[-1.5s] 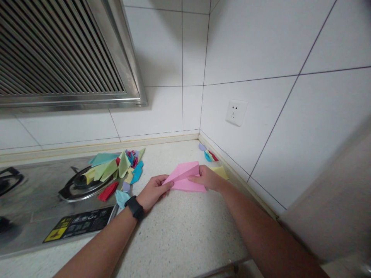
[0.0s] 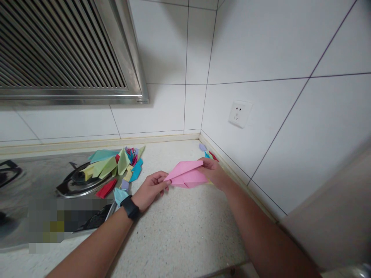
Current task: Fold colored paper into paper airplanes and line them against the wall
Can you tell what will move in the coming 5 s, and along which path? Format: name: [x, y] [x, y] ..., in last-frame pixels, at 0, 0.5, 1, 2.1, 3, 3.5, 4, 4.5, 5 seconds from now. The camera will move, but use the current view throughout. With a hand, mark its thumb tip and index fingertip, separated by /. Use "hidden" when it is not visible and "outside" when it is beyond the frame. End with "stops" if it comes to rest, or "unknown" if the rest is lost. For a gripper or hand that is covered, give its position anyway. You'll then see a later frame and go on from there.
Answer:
pink paper airplane: [186, 175] [184, 174] [187, 173] [186, 172] [187, 170] [188, 157] [226, 171] [227, 179] [223, 180]
left hand: [171, 182]/[171, 181] [168, 177]/[171, 176] [170, 180]/[172, 179] [169, 180]/[172, 177] [172, 180]/[173, 181] [175, 169]/[177, 168] [202, 173]/[202, 174] [206, 178]/[206, 178] [207, 180]/[207, 177]
right hand: [197, 169]/[195, 167] [192, 172]/[189, 170] [196, 167]/[194, 166] [197, 166]/[194, 163] [209, 157]/[206, 159] [224, 185]/[221, 189] [229, 202]/[227, 206] [227, 202]/[225, 206] [224, 201]/[224, 206]

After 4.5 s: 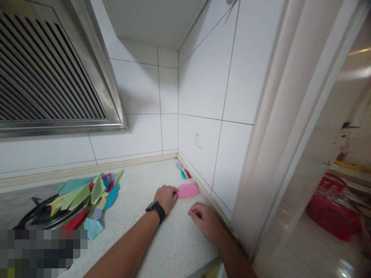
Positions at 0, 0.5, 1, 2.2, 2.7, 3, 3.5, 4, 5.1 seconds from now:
pink paper airplane: [187, 191] [185, 192] [178, 191] stops
small blue folded paper boat: [112, 198] [112, 198] [112, 198] [112, 198] [112, 198] [112, 198] [112, 193] [121, 192] [147, 198]
left hand: [178, 193]/[179, 193] [179, 195]/[180, 192] [156, 210]/[159, 206] [144, 212]/[146, 214] [136, 207]/[138, 209] [122, 201]/[125, 198] [112, 203]/[112, 196] [120, 199]/[123, 192] [146, 204]/[147, 199]
right hand: [192, 212]/[192, 216] [190, 211]/[191, 217] [179, 203]/[178, 205] [175, 184]/[174, 184] [161, 197]/[160, 198] [160, 198]/[159, 200] [162, 196]/[161, 197] [160, 197]/[159, 198] [150, 200]/[151, 196]

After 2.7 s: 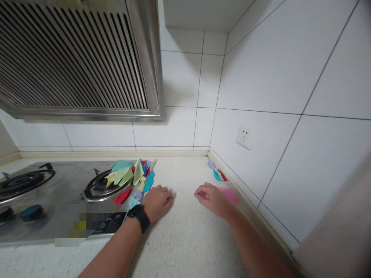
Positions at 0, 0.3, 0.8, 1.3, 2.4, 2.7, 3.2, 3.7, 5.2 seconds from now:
small blue folded paper boat: [149, 183] [149, 183] [151, 180] [159, 181] [187, 194] [185, 194] [184, 193] [185, 191] [187, 190]
left hand: [172, 199]/[173, 201] [159, 189]/[160, 187] [149, 189]/[149, 182] [157, 187]/[159, 181] [183, 200]/[183, 193] [183, 198]/[183, 192] [182, 192]/[181, 187] [180, 190]/[179, 186] [177, 188]/[177, 187]
right hand: [197, 195]/[196, 196] [196, 196]/[194, 198] [199, 194]/[197, 195] [197, 195]/[195, 196] [187, 196]/[187, 192] [187, 197]/[187, 191] [189, 193]/[188, 193] [190, 191]/[189, 190] [197, 189]/[195, 187]

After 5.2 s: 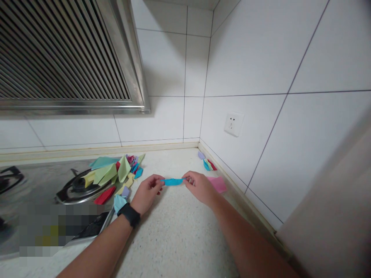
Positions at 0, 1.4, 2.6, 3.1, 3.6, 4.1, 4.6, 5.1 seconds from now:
left hand: [164, 181]/[164, 179] [163, 177]/[163, 174] [170, 180]/[168, 180] [172, 184]/[171, 185] [172, 185]/[172, 185] [173, 186]/[175, 184] [173, 186]/[175, 185] [173, 186]/[173, 187]
right hand: [185, 180]/[183, 179] [185, 184]/[184, 184] [178, 190]/[178, 188] [177, 186]/[177, 185] stops

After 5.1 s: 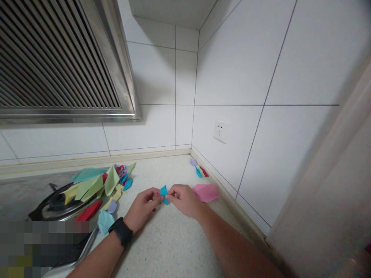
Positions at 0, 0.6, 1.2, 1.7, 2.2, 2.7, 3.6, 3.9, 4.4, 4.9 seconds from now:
small blue folded paper boat: [165, 195] [165, 192] [165, 192] [165, 192] [165, 190] [163, 195] [159, 187] [157, 185] [166, 177] [193, 172]
left hand: [164, 197]/[164, 198] [164, 195]/[165, 194] [163, 195]/[164, 194] [163, 194]/[164, 193] [164, 195]/[164, 195] [164, 195]/[164, 196] [158, 188]/[158, 190] [155, 186]/[156, 189] [157, 187]/[160, 184] [163, 193]/[165, 194]
right hand: [168, 197]/[169, 198] [168, 194]/[168, 195] [169, 194]/[168, 194] [169, 194]/[167, 193] [169, 195]/[170, 196] [167, 197]/[168, 197] [169, 195]/[169, 192] [171, 195]/[166, 195] [176, 191]/[170, 187] [193, 183]/[196, 181]

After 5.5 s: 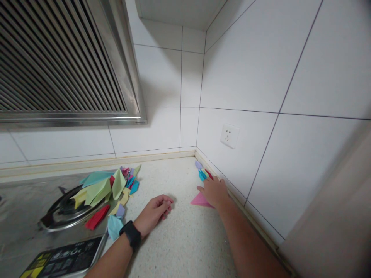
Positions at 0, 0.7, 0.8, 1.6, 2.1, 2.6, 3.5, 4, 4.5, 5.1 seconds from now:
light green paper airplane: [98, 192] [98, 192] [98, 192] [98, 192] [99, 191] [127, 192] [178, 193] [178, 193] [178, 197] [181, 197]
left hand: [173, 202]/[174, 204] [173, 204]/[174, 207] [173, 205]/[173, 209] [152, 205]/[155, 205] [104, 189]/[100, 186] unknown
right hand: [199, 187]/[205, 186] [181, 197]/[181, 193] [176, 204]/[175, 200] [173, 210]/[168, 210] [173, 210]/[168, 209] [173, 210]/[170, 208] [183, 192]/[183, 195] [186, 187]/[188, 192] [190, 185]/[192, 190] [186, 188]/[188, 193]

